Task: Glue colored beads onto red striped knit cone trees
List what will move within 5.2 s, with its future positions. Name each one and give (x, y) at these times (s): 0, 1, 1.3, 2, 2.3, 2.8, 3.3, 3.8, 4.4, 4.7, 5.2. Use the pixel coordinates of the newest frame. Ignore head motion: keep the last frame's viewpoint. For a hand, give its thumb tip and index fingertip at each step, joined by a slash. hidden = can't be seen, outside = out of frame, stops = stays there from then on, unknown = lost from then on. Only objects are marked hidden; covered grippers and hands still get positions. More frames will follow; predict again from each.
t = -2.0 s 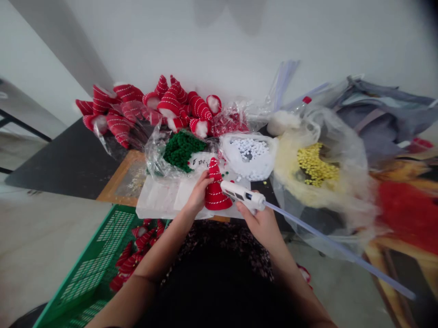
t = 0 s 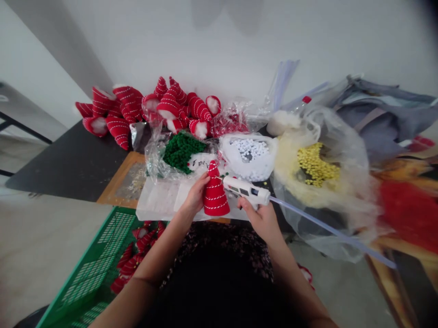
red striped knit cone tree: (216, 193) (217, 195) (216, 195) (209, 191) (211, 191) (211, 192) (211, 192) (210, 192) (206, 195) stops
white hot glue gun: (250, 192) (250, 188) (250, 190) (263, 200) stops
small white bead: hidden hidden hidden (230, 193) (230, 192) (226, 190) (215, 193) (214, 194) (207, 196) stops
left hand: (212, 177)/(214, 173) (214, 179)/(217, 174) (214, 179)/(215, 174) (205, 175)/(207, 172) (206, 175)/(207, 171) (207, 176)/(208, 173) (208, 176)/(208, 172) (207, 176)/(208, 172) (202, 178)/(205, 174) (196, 178)/(197, 175) (199, 178)/(201, 174)
right hand: (239, 199)/(237, 200) (241, 193)/(241, 202) (240, 196)/(241, 203) (262, 202)/(271, 209) (232, 195)/(233, 195) (228, 191)/(225, 193) (255, 179)/(250, 179) (247, 183)/(245, 182) (216, 189)/(215, 191) (251, 161)/(247, 161) (297, 172)/(294, 170)

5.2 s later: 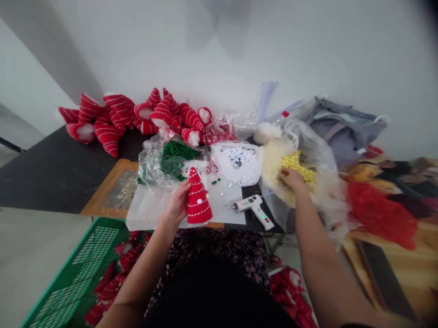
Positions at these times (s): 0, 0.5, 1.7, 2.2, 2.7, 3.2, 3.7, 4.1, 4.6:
red striped knit cone tree: (197, 200) (197, 200) (201, 199) (202, 199) (206, 195) (209, 197) (210, 199) (208, 201) (201, 199)
small white bead: (199, 201) (199, 201) (204, 200) (205, 199) (214, 197) (215, 199) (216, 201) (214, 203) (204, 198)
small yellow bead: hidden hidden hidden hidden (229, 184) (215, 199) (206, 204) (203, 206) (193, 202)
small yellow bead: hidden hidden hidden hidden hidden hidden (220, 186) (210, 185) (201, 182)
left hand: (193, 184)/(195, 180) (193, 184)/(194, 180) (198, 183)/(199, 180) (200, 183)/(200, 179) (206, 178)/(205, 176) (209, 183)/(207, 182) (208, 185)/(208, 182) (206, 185)/(206, 182) (198, 183)/(198, 181)

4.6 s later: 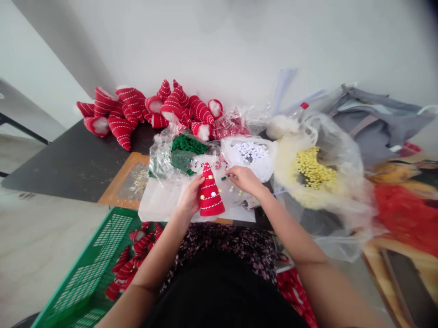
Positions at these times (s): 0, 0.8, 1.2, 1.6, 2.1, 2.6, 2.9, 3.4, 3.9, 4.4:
red striped knit cone tree: (210, 194) (210, 195) (211, 195) (213, 198) (201, 194) (205, 194) (207, 194) stops
small yellow bead: (210, 177) (210, 178) (212, 179) (216, 181) (200, 177) (205, 177) (208, 177) stops
left hand: (207, 178)/(207, 176) (208, 178)/(208, 176) (210, 179)/(210, 176) (212, 181)/(211, 176) (198, 178)/(197, 176) (203, 178)/(201, 175) (205, 178)/(203, 175) (209, 179)/(207, 177) (206, 178)/(203, 177) (206, 178)/(203, 177)
right hand: (230, 178)/(225, 178) (218, 183)/(215, 183) (221, 174)/(217, 173) (214, 172)/(212, 174) (226, 166)/(225, 169) (220, 169)/(216, 171) (226, 169)/(222, 170) (205, 186)/(207, 191) (223, 169)/(221, 172) (223, 184)/(222, 186)

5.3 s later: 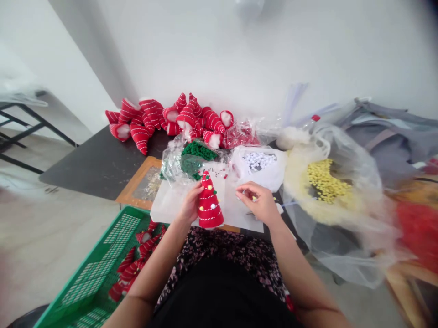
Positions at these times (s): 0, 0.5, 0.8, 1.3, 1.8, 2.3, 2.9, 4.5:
red striped knit cone tree: (140, 138) (140, 138) (140, 138) (135, 136) (176, 192) (224, 208) (227, 206) (215, 209)
right hand: (236, 192)/(235, 193) (234, 202)/(234, 206) (241, 202)/(239, 205) (278, 215)/(280, 217) (226, 213)/(227, 196) (229, 218)/(223, 199) (225, 211)/(226, 200) (218, 220)/(212, 200)

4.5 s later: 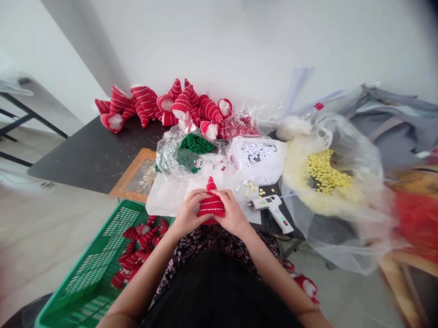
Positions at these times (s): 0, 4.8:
red striped knit cone tree: (211, 201) (202, 200)
right hand: (215, 213)/(209, 193) (203, 230)/(213, 194)

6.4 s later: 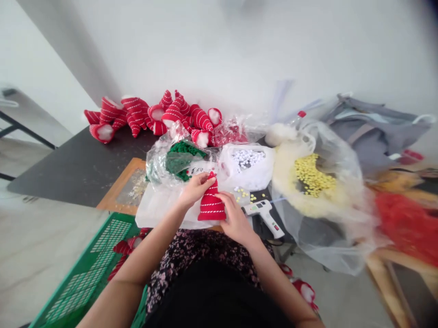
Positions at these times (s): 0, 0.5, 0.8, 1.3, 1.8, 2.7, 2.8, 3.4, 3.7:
white hot glue gun: (263, 210) (262, 208) (263, 209) (271, 215) (253, 218) (258, 222) (263, 218) (252, 214) (257, 216)
red striped knit cone tree: (211, 200) (217, 188) (218, 187) (218, 183) (220, 188) stops
left hand: (218, 179)/(213, 183) (226, 173)/(224, 172) (222, 170)/(225, 168) (220, 165)/(218, 169) (224, 171)/(224, 170) stops
right hand: (223, 217)/(214, 197) (260, 220)/(266, 212) (264, 225)/(269, 216) (255, 222)/(256, 216) (245, 224)/(242, 228) (251, 226)/(252, 222) (254, 224)/(253, 221) (244, 221)/(244, 218) (249, 221)/(249, 217)

